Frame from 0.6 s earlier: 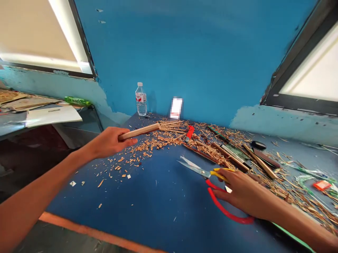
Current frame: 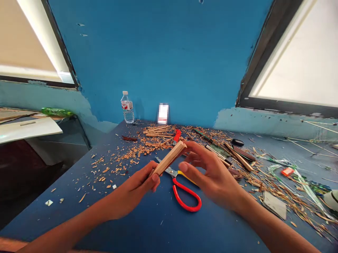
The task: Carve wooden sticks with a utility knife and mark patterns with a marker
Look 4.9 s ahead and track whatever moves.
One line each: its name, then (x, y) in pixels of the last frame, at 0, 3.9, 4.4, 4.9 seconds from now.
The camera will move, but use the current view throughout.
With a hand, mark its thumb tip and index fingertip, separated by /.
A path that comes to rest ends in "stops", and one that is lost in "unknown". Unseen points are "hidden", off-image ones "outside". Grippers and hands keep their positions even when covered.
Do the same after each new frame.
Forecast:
wide flat wooden stick: (169, 159) hidden hidden (148, 163)

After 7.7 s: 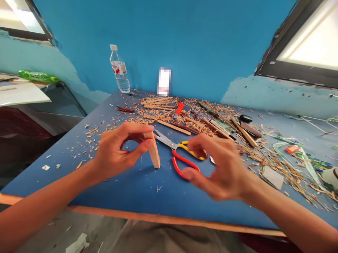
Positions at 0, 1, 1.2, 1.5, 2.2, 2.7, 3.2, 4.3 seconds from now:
wide flat wooden stick: (153, 148) (151, 134) (163, 161) (167, 143) (177, 139) (181, 129) (185, 131) hidden
green utility knife: (213, 161) (213, 161) (213, 161) (213, 161) (214, 167) (194, 145) (226, 97) (190, 116)
left hand: (150, 143)/(150, 128) (126, 132)/(112, 132) (144, 158)/(147, 151) (170, 157)/(170, 159) (181, 159)/(183, 156) (191, 146)/(185, 145) (195, 135)/(186, 142) unknown
right hand: (172, 170)/(180, 150) (186, 141)/(184, 123) (194, 137)/(193, 136) (219, 146)/(212, 125) (208, 174)/(206, 154) (188, 151)/(193, 146) (217, 100)/(219, 102) (193, 115)/(199, 113)

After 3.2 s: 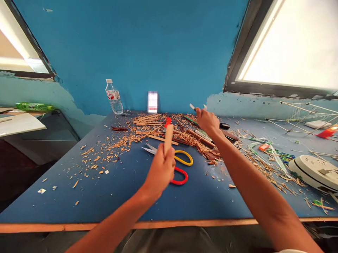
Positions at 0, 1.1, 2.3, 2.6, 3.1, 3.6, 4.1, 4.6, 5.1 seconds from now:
wide flat wooden stick: (168, 142) hidden (160, 142) (150, 130) (156, 137) (133, 131) (132, 132) (134, 140) (137, 137)
green utility knife: (200, 112) (176, 130) (179, 125) (183, 125) (173, 125) (182, 121) (164, 130) (162, 134) (189, 123)
right hand: (193, 115)/(196, 116) (177, 128)/(182, 127) (167, 128)/(173, 134) (173, 127)/(176, 134) (162, 128)/(162, 131) (170, 119)/(172, 127) (154, 131)/(156, 129) (153, 136)/(154, 135) (181, 124)/(184, 129)

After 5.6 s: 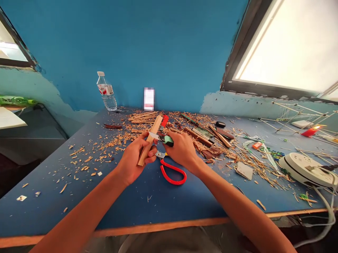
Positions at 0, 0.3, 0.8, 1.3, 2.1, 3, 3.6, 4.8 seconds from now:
wide flat wooden stick: (150, 141) (151, 134) (147, 129) (147, 135) (154, 127) (150, 146) (159, 132) (154, 131)
green utility knife: (168, 140) (162, 142) (156, 138) (185, 106) (168, 127) (196, 133) (173, 137) (166, 137)
left hand: (151, 145)/(151, 135) (152, 148)/(150, 135) (157, 142)/(150, 131) (157, 147)/(152, 143) (172, 141)/(163, 144) (155, 151)/(149, 137) (162, 141)/(163, 139) (164, 136)/(161, 139)
right hand: (164, 143)/(168, 143) (158, 144)/(164, 143) (155, 140)/(160, 138) (180, 109)/(183, 107) (168, 126)/(173, 124) (180, 133)/(181, 135) (168, 138)/(172, 137) (162, 139)/(167, 137)

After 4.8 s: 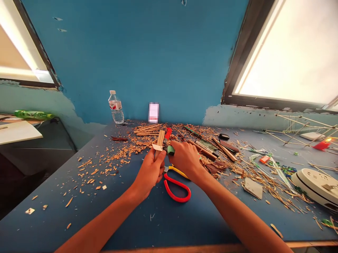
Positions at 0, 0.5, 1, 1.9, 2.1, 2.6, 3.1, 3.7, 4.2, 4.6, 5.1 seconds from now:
wide flat wooden stick: (159, 145) (152, 157) (157, 146) (166, 140) (167, 139) (164, 159) (164, 148) (161, 175) (164, 158) (162, 180) (162, 169)
green utility knife: (171, 150) (191, 124) (178, 165) (179, 154) (176, 144) (186, 128) (177, 153) (196, 143) (175, 159) (192, 135) (173, 166)
left hand: (169, 150)/(166, 152) (155, 150)/(161, 150) (156, 144)/(159, 143) unknown
right hand: (167, 152)/(172, 150) (183, 128)/(185, 128) (166, 172)/(168, 170) (177, 157)/(179, 157) (175, 147)/(177, 146) (180, 133)/(184, 133) (174, 155)/(176, 154) (186, 144)/(189, 144) (175, 157)/(178, 153) (188, 139)/(191, 138) (172, 169)/(172, 164)

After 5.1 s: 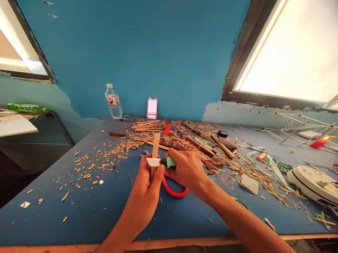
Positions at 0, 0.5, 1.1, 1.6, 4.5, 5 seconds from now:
wide flat wooden stick: (158, 165) (159, 156) (156, 149) (176, 158) hidden (121, 155)
green utility knife: (170, 162) (169, 127) (174, 148) (191, 125) (182, 151) (182, 151)
right hand: (170, 165)/(170, 161) (167, 136)/(172, 132) (169, 151)/(174, 148) (187, 131)/(190, 129) unknown

